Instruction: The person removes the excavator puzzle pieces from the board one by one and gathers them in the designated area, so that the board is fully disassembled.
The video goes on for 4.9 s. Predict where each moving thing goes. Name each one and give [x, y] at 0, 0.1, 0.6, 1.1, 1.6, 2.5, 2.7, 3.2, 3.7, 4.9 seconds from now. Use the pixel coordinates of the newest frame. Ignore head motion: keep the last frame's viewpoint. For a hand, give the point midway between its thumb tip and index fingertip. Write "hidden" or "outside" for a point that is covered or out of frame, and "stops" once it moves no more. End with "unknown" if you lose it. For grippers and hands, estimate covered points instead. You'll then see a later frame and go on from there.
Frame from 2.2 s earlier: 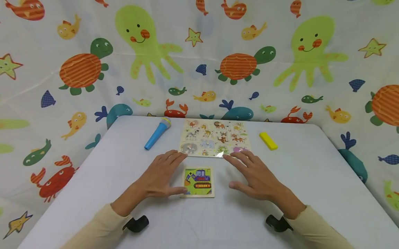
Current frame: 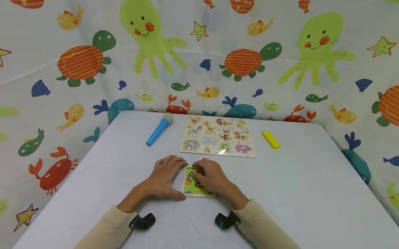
green jigsaw corner piece with excavator arm: [190, 172] [190, 172] [190, 172] [190, 172] [190, 171] [191, 171] [192, 170] [207, 159] [217, 157] [219, 160]
right hand: [188, 172] [188, 172] [189, 172] [188, 172] [188, 171] [189, 169] [191, 167] [206, 156] [217, 154] [217, 159]

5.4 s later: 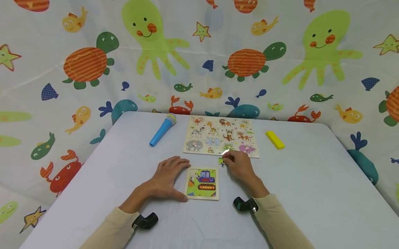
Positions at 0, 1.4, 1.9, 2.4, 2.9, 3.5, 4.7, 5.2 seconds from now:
right hand: [220, 159] [200, 163] [191, 174] [192, 175] stops

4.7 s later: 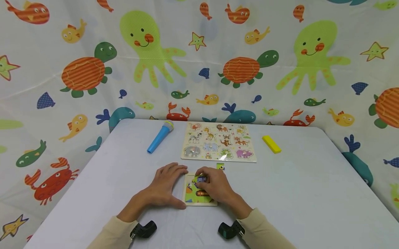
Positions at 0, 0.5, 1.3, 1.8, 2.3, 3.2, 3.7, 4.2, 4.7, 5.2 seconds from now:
jigsaw edge piece with purple excavator cab: [200, 179] [201, 180] [208, 172] [217, 164] [224, 162] [232, 161] [232, 165] stops
right hand: [192, 181] [193, 182] [202, 173] [213, 164] [220, 162] [228, 163] [228, 166] stops

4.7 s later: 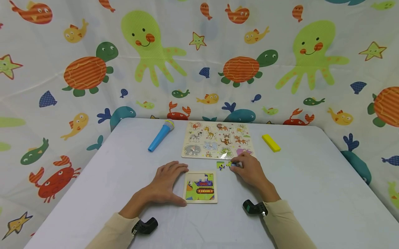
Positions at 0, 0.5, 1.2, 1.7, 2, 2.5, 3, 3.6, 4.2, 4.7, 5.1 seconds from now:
right hand: [227, 166] [228, 166] [226, 160] [221, 157] [218, 160] [211, 167] [206, 173] [203, 180] stops

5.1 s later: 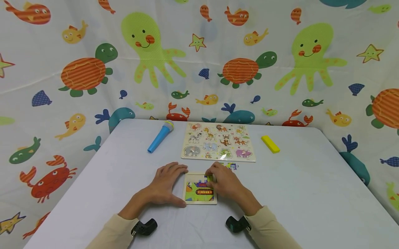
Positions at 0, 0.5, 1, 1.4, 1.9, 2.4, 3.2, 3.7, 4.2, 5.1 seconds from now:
green jigsaw corner piece with purple exhaust pipe: [210, 178] [210, 179] [209, 177] [210, 176] [209, 177] [214, 170] [230, 158] [236, 156] [240, 160] [243, 166]
right hand: [202, 181] [202, 180] [203, 178] [203, 177] [203, 178] [208, 171] [226, 156] [233, 153] [237, 155] [242, 163]

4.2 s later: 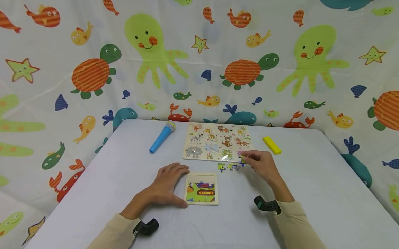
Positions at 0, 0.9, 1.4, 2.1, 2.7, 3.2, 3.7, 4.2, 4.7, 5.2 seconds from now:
right hand: [239, 156] [243, 163] [243, 164] [243, 164] [241, 166] [241, 167] [241, 165] [218, 167] [192, 183] [189, 188]

